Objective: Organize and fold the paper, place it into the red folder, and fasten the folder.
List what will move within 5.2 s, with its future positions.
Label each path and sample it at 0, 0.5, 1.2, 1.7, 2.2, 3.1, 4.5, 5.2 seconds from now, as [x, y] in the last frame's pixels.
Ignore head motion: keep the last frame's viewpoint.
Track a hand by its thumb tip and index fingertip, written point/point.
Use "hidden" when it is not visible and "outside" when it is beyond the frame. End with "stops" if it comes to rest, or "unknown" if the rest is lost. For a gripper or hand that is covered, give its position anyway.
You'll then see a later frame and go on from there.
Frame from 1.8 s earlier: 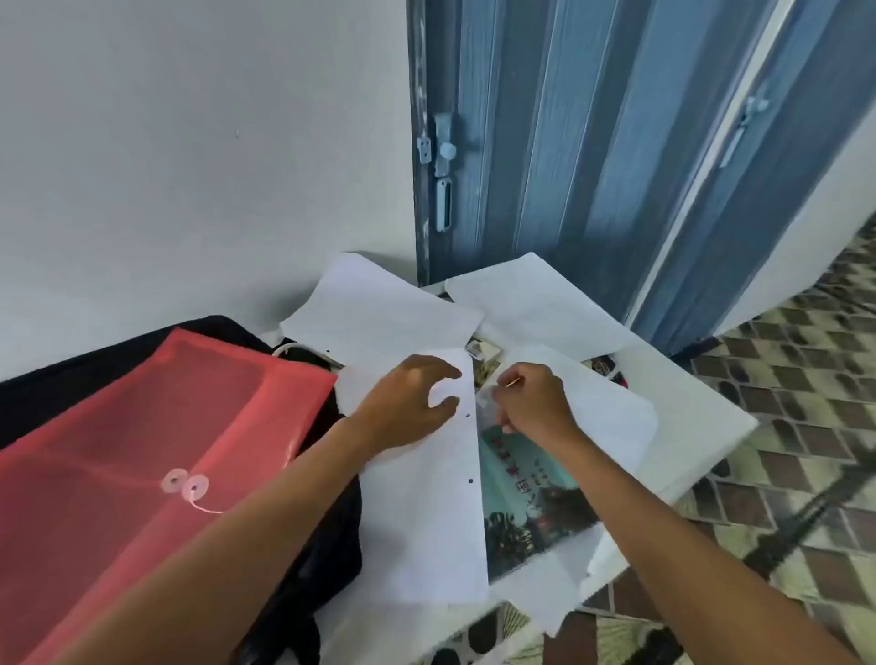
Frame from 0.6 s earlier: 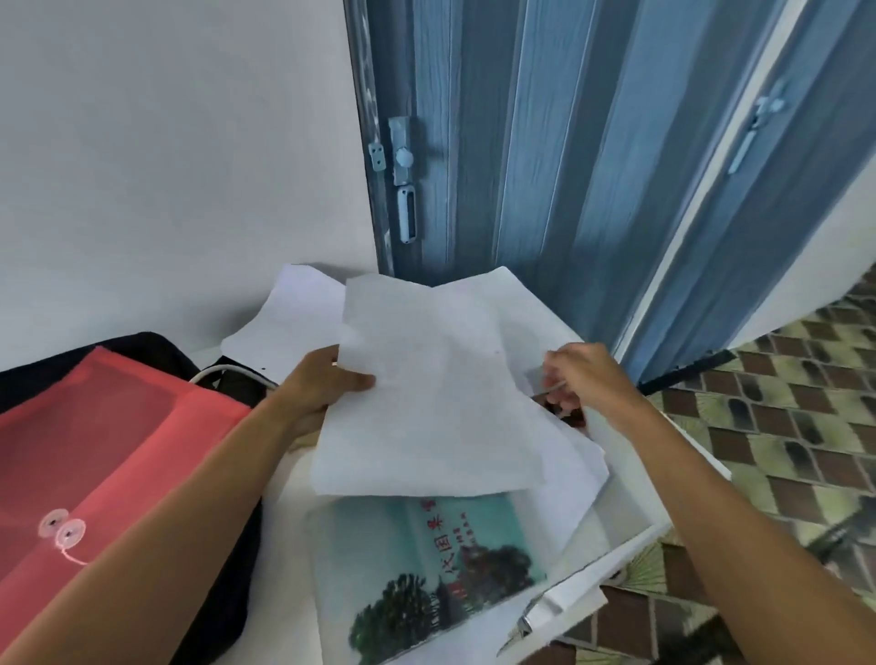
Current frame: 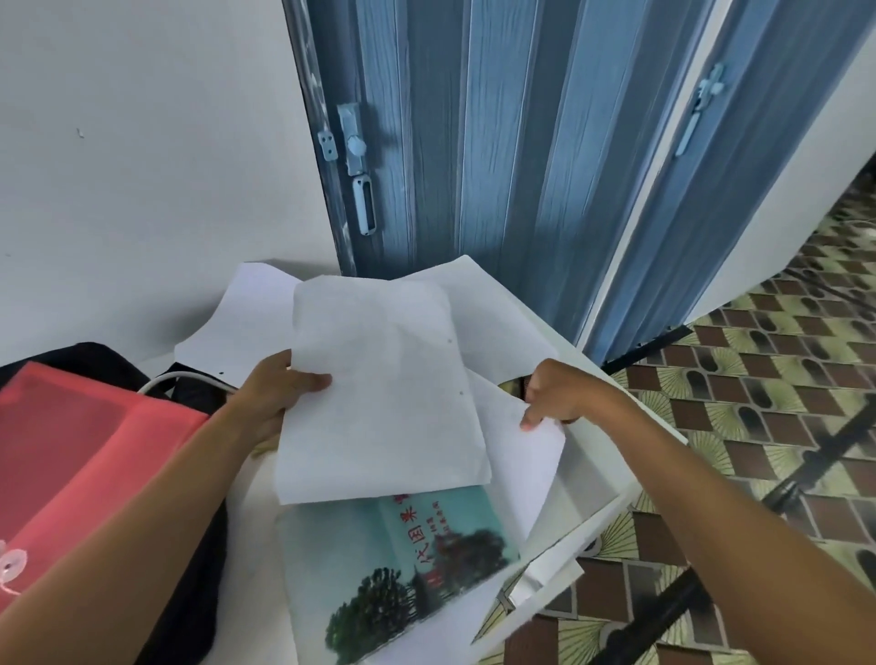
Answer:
white paper sheet / stack of sheets: [381, 392] [355, 363] [355, 415] [327, 516] [494, 513] [354, 430] [378, 367] [390, 369]
white paper sheet: [520, 466] [498, 431] [460, 225] [383, 370] [393, 439] [363, 406] [370, 370] hidden
white paper sheet: [490, 318] [490, 318] [490, 318] [490, 318] [490, 318] [490, 318] [451, 204] [387, 368]
left hand: [332, 385]/[333, 368] [310, 365]/[311, 349] [304, 405]/[306, 389] [286, 393]/[280, 416] [262, 351]/[323, 398] [284, 367]/[300, 374] [333, 361]/[331, 349] [351, 341]/[331, 344]
right hand: [524, 432]/[537, 414] [492, 335]/[499, 333] [533, 111]/[533, 100] [467, 243]/[466, 231] [397, 336]/[391, 338] [395, 360]/[409, 349] [481, 184]/[483, 179] [408, 323]/[421, 322]

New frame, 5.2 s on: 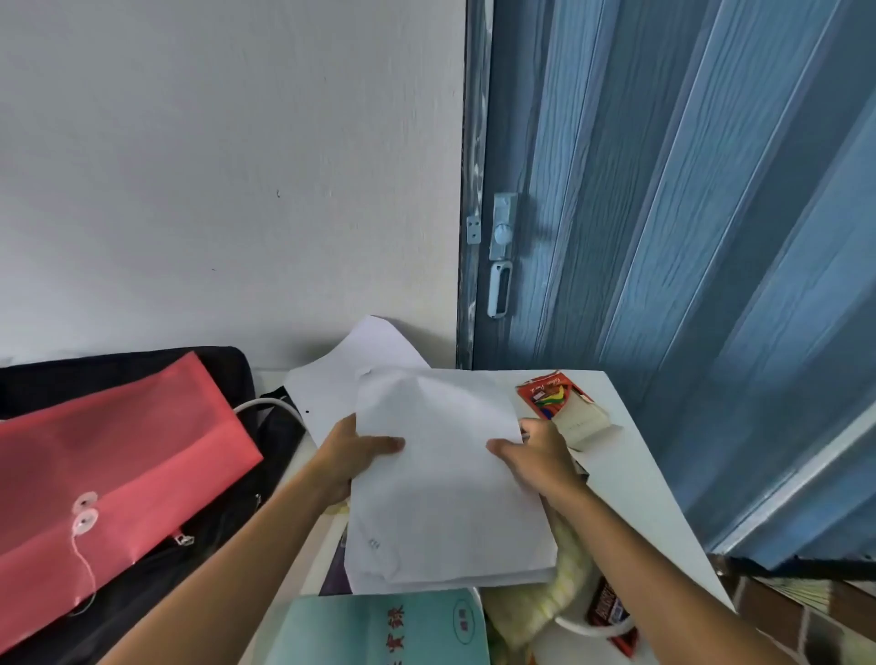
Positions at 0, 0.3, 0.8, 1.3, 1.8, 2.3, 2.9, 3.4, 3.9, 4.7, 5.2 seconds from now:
white paper sheet / stack of sheets: [446, 483] [374, 458] [316, 475] [363, 459] [375, 453] [396, 422] [393, 403] [44, 446] outside outside outside
white paper sheet: [446, 477] [365, 451] [285, 463] [336, 449] hidden hidden hidden hidden hidden hidden hidden
white paper sheet: [342, 373] [342, 373] [413, 391] [428, 269] [372, 449] [394, 419] [390, 404] [53, 444] outside outside hidden
left hand: [414, 438]/[401, 427] [345, 427]/[341, 395] [269, 428]/[280, 398] [307, 418]/[302, 396] [320, 424]/[326, 399] [334, 411]/[341, 379] [325, 413]/[336, 368] outside outside outside outside
right hand: [488, 436]/[501, 442] [478, 389]/[475, 391] [425, 378]/[431, 382] [489, 263]/[495, 264] [417, 435]/[422, 424] [432, 394]/[433, 381] [423, 367]/[422, 349] [95, 390]/[87, 367] outside outside outside

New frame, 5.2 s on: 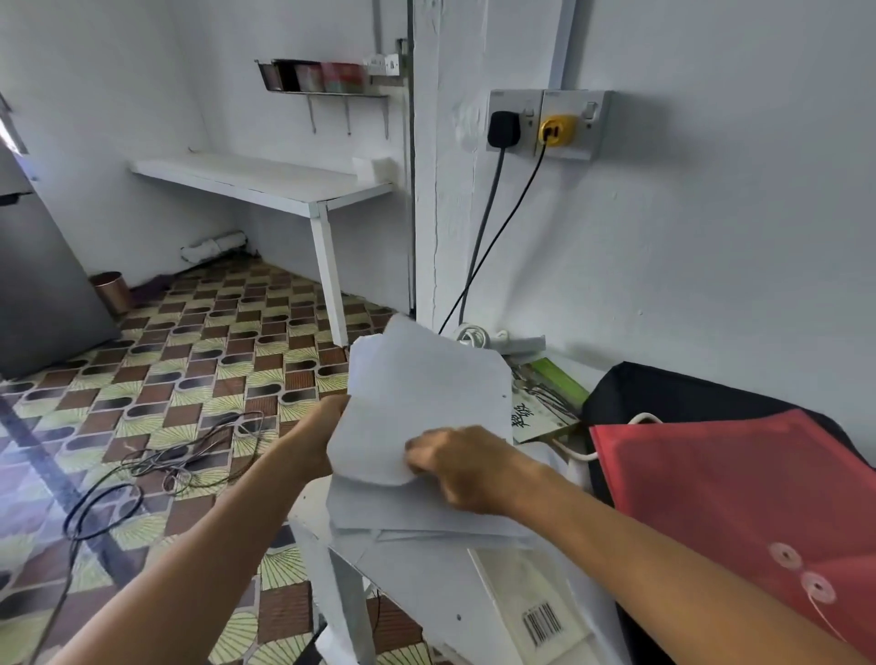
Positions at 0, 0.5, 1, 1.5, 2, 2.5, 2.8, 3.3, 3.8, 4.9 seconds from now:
white paper sheet / stack of sheets: [418, 452] [418, 436] [405, 421] [420, 439] [434, 486] [443, 484] [453, 456] [460, 365] [482, 347] [670, 414]
white paper sheet: [422, 400] [418, 426] [406, 412] [421, 431] hidden hidden hidden hidden hidden hidden
white paper sheet: [582, 576] [582, 576] [580, 573] [585, 509] [476, 482] [443, 484] [453, 461] [460, 372] [481, 354] [675, 414]
left hand: [367, 411]/[386, 419] [374, 415]/[381, 397] [363, 401]/[370, 385] [375, 422]/[384, 404] [387, 405]/[421, 427] [401, 447]/[407, 427] [413, 427]/[416, 413] [416, 369]/[419, 367] [430, 377]/[432, 382] [619, 404]/[614, 395]
right hand: [444, 465]/[421, 470] [497, 397]/[491, 397] [510, 502]/[512, 479] [527, 365]/[549, 377] [415, 374]/[412, 402] [493, 393]/[498, 366] [510, 412]/[546, 393] [519, 397]/[515, 379] [534, 400]/[531, 382] [744, 439]/[726, 420]

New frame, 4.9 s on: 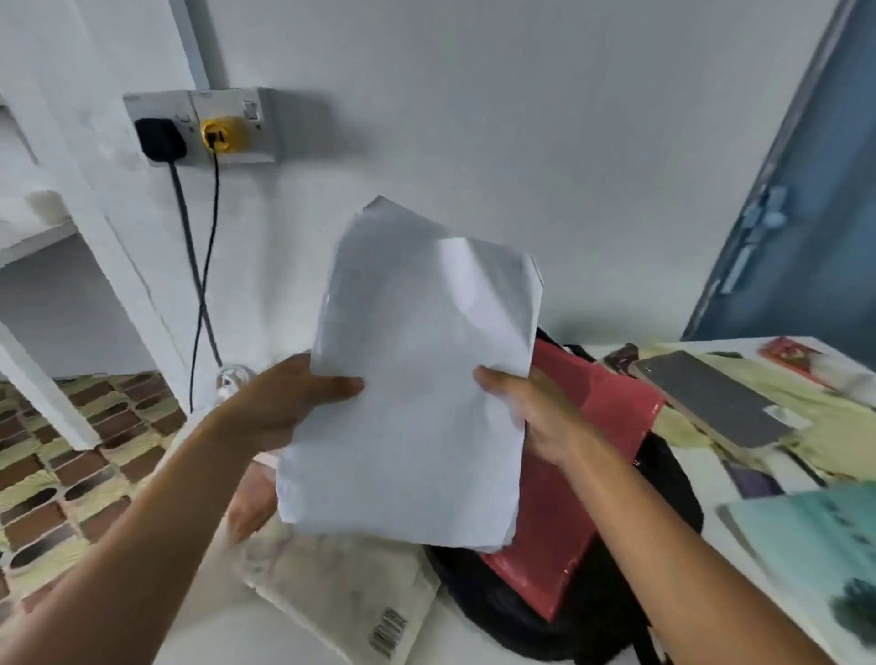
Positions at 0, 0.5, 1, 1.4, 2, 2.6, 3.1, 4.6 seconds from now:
white paper sheet / stack of sheets: [418, 384] [643, 400] [639, 361] [696, 430] [736, 512] [824, 517] [712, 446] [630, 443]
white paper sheet: [418, 384] [643, 400] [639, 361] [696, 430] [736, 512] [824, 517] [712, 446] [630, 443]
red plastic string-tie folder: [568, 459] [568, 459] [568, 459] [554, 456] [551, 459] [573, 434] [583, 420] [602, 431]
left hand: [361, 402]/[373, 386] [531, 399]/[551, 434] [619, 515]/[641, 513] [617, 534]/[604, 497] [568, 472]/[577, 482] [630, 497]/[602, 406] [591, 455]/[619, 440] [593, 476]/[623, 403]
right hand: [475, 377]/[462, 366] [689, 430]/[679, 416] [677, 391]/[670, 374] [744, 449]/[742, 436] [768, 491]/[768, 458] [860, 478]/[820, 445] [768, 442]/[767, 429] [656, 496]/[633, 454]

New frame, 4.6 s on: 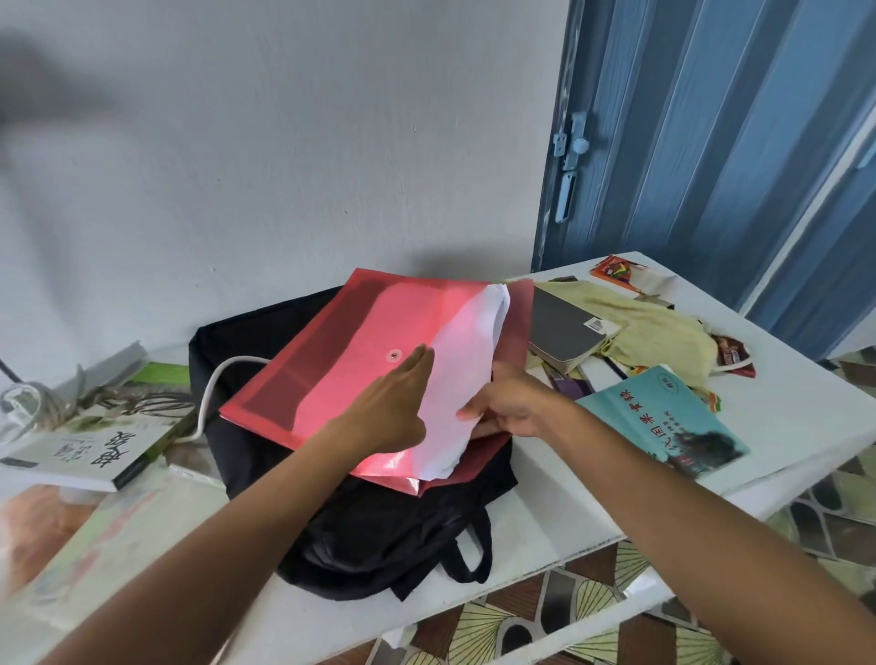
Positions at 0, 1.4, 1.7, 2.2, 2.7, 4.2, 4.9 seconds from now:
red plastic string-tie folder: [376, 373] [376, 390] [385, 395] [360, 362] [315, 331] [334, 460] [339, 468]
left hand: [405, 416]/[430, 341] [437, 417]/[460, 377] [330, 377]/[321, 356] [290, 375]/[287, 354] [310, 401]/[291, 372] [201, 416]/[197, 384] [195, 421]/[150, 380]
right hand: [463, 420]/[443, 387] [474, 353]/[507, 351] [473, 388]/[468, 389] [458, 347]/[453, 335] [383, 354]/[389, 330] [292, 333]/[332, 343] [369, 387]/[362, 379]

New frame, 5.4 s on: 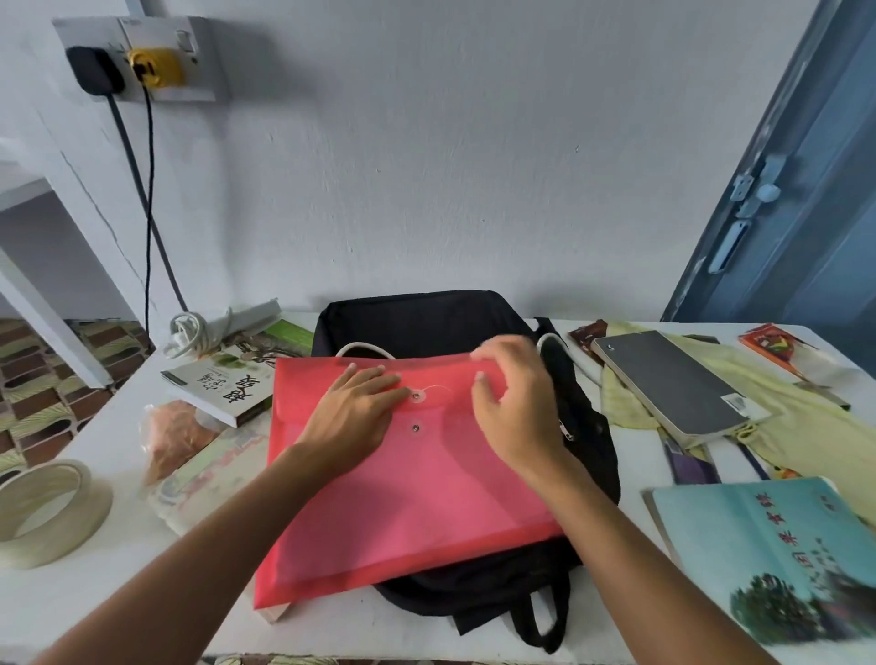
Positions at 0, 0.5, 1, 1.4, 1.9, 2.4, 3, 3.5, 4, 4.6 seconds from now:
red plastic string-tie folder: [411, 477] [399, 476] [403, 493] [412, 490] [414, 495] [413, 499] [415, 510] [423, 516] stops
left hand: [389, 408]/[404, 401] [394, 415]/[394, 412] [409, 407]/[392, 381] [415, 409]/[396, 381] [414, 410]/[400, 387] [412, 417]/[401, 394] [411, 429]/[406, 401] [415, 435]/[405, 411] [387, 411]/[404, 413] [381, 411]/[397, 418]
right hand: [483, 374]/[474, 351] [438, 414]/[434, 418] [440, 428]/[431, 432] [451, 499]/[438, 485] [428, 485]/[416, 484] [468, 501]/[455, 485] [468, 501]/[454, 500] [424, 478]/[410, 467] [395, 445]/[406, 442] [392, 443]/[404, 426]

